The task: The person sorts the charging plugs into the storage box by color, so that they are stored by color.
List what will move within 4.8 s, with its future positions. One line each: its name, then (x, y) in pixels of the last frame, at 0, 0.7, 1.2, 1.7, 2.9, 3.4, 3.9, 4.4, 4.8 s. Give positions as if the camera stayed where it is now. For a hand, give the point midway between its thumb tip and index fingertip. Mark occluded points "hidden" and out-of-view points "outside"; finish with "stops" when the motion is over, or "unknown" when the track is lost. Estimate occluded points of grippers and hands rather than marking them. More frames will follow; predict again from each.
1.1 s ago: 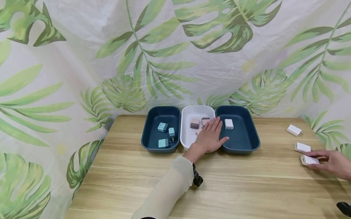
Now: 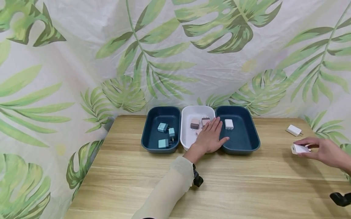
white charging plug: (300, 148) (292, 142) (284, 137) (273, 133) (251, 128) (243, 129) (238, 130) (234, 132) (233, 132)
right hand: (289, 149) (280, 142) (272, 138) (262, 134) (241, 129) (232, 129) (227, 130) (224, 132) (222, 132)

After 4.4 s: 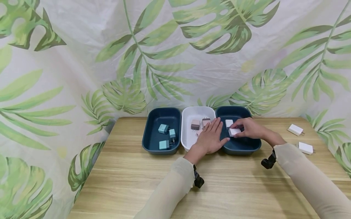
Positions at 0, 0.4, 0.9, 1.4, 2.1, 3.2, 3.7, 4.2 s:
right hand: (225, 132) (223, 132) (223, 132) (227, 131) (238, 130) (265, 133) (275, 135) (282, 139)

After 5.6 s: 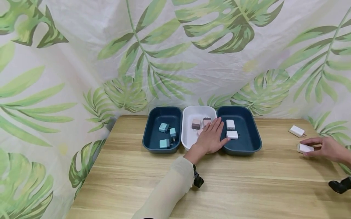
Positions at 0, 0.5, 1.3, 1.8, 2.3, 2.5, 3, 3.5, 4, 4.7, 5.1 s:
white charging plug: (305, 148) (305, 149) (304, 148) (300, 145) (297, 142) (296, 141) (292, 138) (285, 134) (276, 131) (263, 129) (258, 127)
right hand: (293, 149) (293, 149) (291, 148) (289, 145) (284, 141) (283, 140) (280, 138) (274, 135) (266, 132) (252, 129) (247, 127)

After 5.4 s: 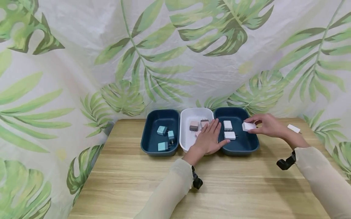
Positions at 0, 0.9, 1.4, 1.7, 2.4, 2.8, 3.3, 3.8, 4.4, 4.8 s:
white charging plug: (249, 127) (239, 133) (236, 137) (235, 138) (233, 143) stops
right hand: (239, 127) (229, 134) (226, 137) (224, 139) (225, 138) (227, 136) (233, 134) (243, 129) (255, 127) (264, 126)

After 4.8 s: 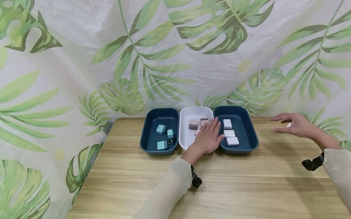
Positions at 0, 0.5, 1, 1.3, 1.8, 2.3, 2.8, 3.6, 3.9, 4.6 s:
white charging plug: (289, 125) (289, 125) (289, 125) (289, 125) (289, 125) (291, 128) (289, 131) (288, 133) (287, 134) (284, 136)
right hand: (264, 125) (273, 126) (279, 126) (280, 127) (281, 128) (282, 129) (278, 131) (276, 134) (276, 134) (273, 135)

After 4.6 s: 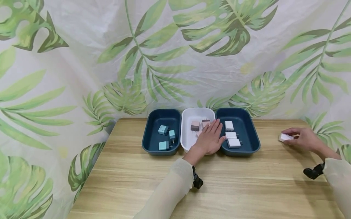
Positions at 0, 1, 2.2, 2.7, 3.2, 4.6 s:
white charging plug: (286, 138) (281, 131) (264, 126) (255, 126) (249, 123) (239, 127)
right hand: (274, 137) (269, 131) (253, 127) (245, 126) (239, 123) (234, 122)

